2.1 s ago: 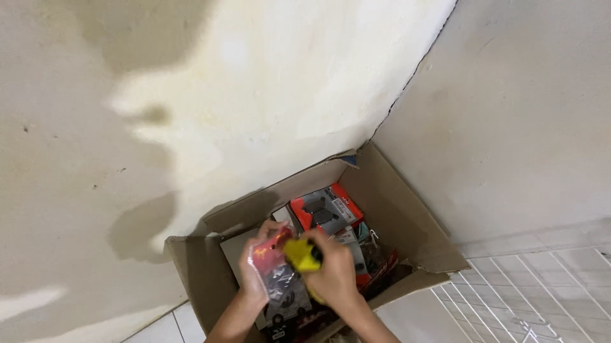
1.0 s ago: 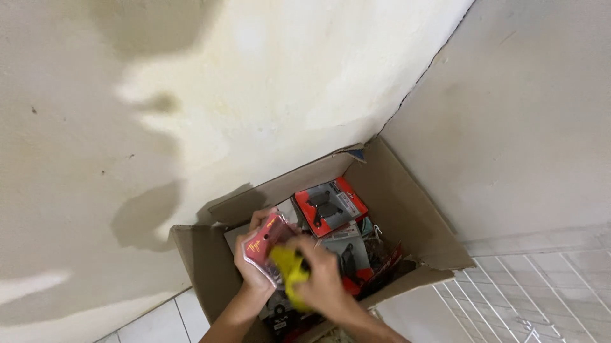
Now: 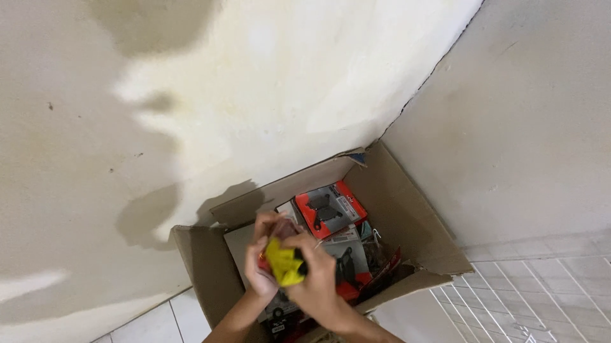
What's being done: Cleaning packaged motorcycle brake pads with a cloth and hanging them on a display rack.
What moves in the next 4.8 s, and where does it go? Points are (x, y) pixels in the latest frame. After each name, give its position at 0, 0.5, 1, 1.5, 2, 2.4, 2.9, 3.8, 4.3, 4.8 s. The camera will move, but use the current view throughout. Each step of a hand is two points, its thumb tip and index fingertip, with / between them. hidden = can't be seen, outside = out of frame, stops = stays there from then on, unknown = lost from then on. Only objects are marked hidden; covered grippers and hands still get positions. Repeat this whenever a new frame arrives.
yellow cloth with black trim: (284, 263) (299, 262) (295, 263) (302, 251) (289, 296) (300, 284) (311, 262) (295, 291) (289, 302) (315, 253)
small red and clear packet of rollers: (278, 243) (269, 248) (279, 253) (282, 257) (279, 244) (283, 248) (276, 251) (281, 250) (272, 248) (273, 254)
left hand: (267, 241)/(287, 220) (251, 239)/(270, 214) (277, 236)/(295, 221) (287, 233)/(304, 221) (270, 226)/(287, 218) (271, 228)/(290, 217) (264, 231)/(284, 219) (266, 233)/(285, 219) (259, 232)/(282, 218) (254, 233)/(279, 215)
right hand: (282, 251)/(288, 237) (299, 269)/(297, 240) (288, 269)/(288, 246) (303, 251)/(306, 230) (298, 296)/(282, 279) (298, 290)/(296, 265) (313, 277)/(301, 254) (299, 303)/(289, 278) (296, 318)/(284, 281) (316, 273)/(302, 233)

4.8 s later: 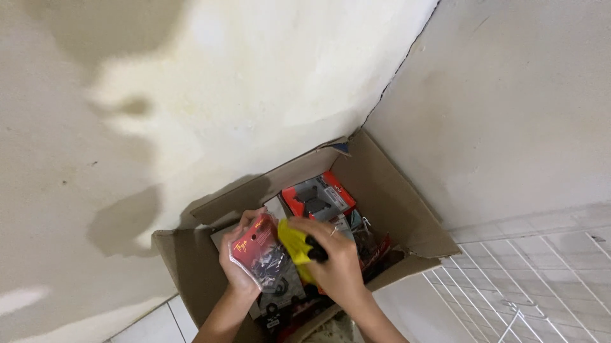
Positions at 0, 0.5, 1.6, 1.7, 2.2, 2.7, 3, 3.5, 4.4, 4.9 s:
yellow cloth with black trim: (301, 247) (267, 275) (292, 270) (290, 253) (262, 270) (270, 288) (272, 281) (317, 272) (281, 283) (276, 272)
small red and clear packet of rollers: (260, 251) (254, 243) (256, 248) (262, 257) (265, 236) (251, 242) (248, 239) (260, 240) (247, 231) (263, 227)
left hand: (239, 231)/(264, 211) (235, 234)/(260, 216) (244, 232)/(266, 216) (261, 235)/(283, 223) (252, 237)/(270, 220) (234, 232)/(253, 211) (224, 229)/(242, 212) (230, 235)/(256, 196) (217, 228)/(228, 187) (243, 222)/(260, 186)
right hand: (303, 266)/(286, 227) (291, 293)/(262, 274) (289, 274)/(281, 241) (283, 253)/(287, 226) (280, 272)/(268, 240) (283, 301)/(260, 281) (269, 289)/(259, 261) (300, 260)/(296, 235) (281, 283)/(277, 264) (275, 283)/(265, 256)

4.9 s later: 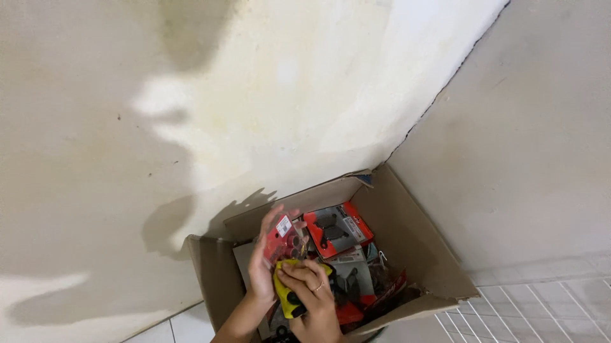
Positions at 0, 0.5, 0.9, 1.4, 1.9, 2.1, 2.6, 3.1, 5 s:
yellow cloth with black trim: (291, 288) (292, 280) (320, 276) (304, 248) (299, 261) (308, 257) (299, 279) (283, 305) hidden
small red and clear packet of rollers: (284, 241) (290, 243) (280, 254) (280, 263) (283, 276) (284, 280) (296, 245) (269, 252) hidden
left hand: (267, 234)/(284, 203) (275, 231)/(302, 219) (260, 234)/(287, 211) (256, 238)/(301, 207) (260, 238)/(300, 212) (275, 238)/(303, 216) (285, 241)/(309, 219) (236, 241)/(267, 217) unknown
right hand: (290, 299)/(283, 271) (298, 301)/(281, 269) (309, 281)/(308, 273) (283, 269)/(278, 258) (293, 266)/(284, 253) (288, 273)/(282, 263) (304, 289)/(294, 264) (284, 317)/(274, 293) unknown

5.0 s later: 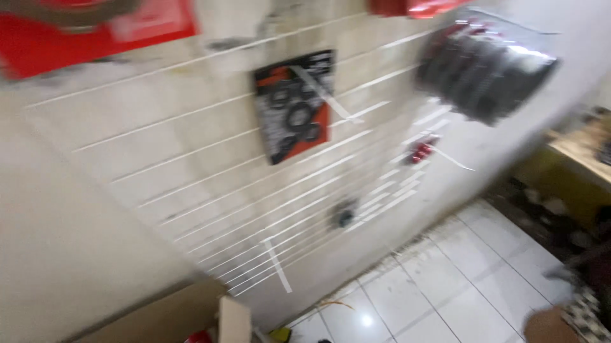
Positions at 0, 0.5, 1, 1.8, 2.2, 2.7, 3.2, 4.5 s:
small red and clear packet of rollers: hidden (418, 272) (471, 191) (487, 191) (507, 204) (487, 212) hidden hidden

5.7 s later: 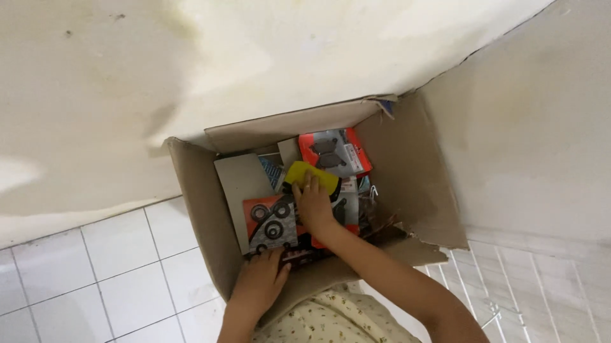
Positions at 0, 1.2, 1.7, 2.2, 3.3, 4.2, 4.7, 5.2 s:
yellow cloth with black trim: (311, 178) (380, 151) (392, 164) (426, 155) (418, 156) (345, 203) (328, 223) (382, 199)
red and white Yamaha brake pad pack: (342, 208) (342, 208) (342, 208) (342, 208) (337, 204) (257, 180) (259, 199) (263, 204)
left hand: (285, 266)/(278, 251) (295, 222)/(287, 228) (300, 162)/(295, 170) (310, 173)/(302, 163) (324, 211)/(320, 220) (235, 209)/(236, 211) (257, 225)/(262, 213) (246, 221)/(227, 192)
right hand: (305, 200)/(300, 179) (383, 162)/(379, 138) (391, 169)/(391, 151) (420, 159)/(438, 142) (425, 156)/(445, 150) (349, 185)/(337, 173) (329, 205)/(326, 195) (397, 184)/(382, 180)

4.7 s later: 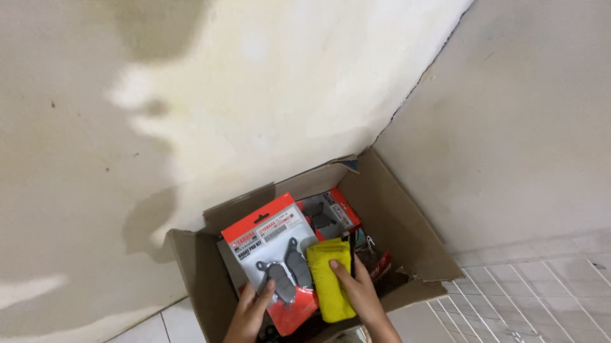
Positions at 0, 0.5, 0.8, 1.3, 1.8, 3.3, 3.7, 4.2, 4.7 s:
yellow cloth with black trim: (332, 278) (377, 254) (362, 250) (328, 239) (305, 257) (266, 249) (262, 259) (281, 234) (288, 238)
red and white Yamaha brake pad pack: (274, 264) (273, 261) (278, 266) (284, 272) (273, 269) (279, 269) (281, 268) (265, 266) (263, 267)
left hand: (274, 289)/(277, 277) (264, 285)/(247, 261) (277, 290)/(253, 260) (285, 296)/(255, 261) (280, 293)/(248, 259) (285, 300)/(249, 256) (286, 297)/(273, 267) (275, 294)/(234, 258) (271, 298)/(231, 263)
right hand: (333, 263)/(331, 254) (388, 238)/(377, 236) (358, 252)/(361, 234) (320, 251)/(312, 246) (322, 275)/(292, 262) (280, 259)/(255, 252) (267, 273)/(243, 261) (283, 258)/(269, 225) (293, 252)/(270, 232)

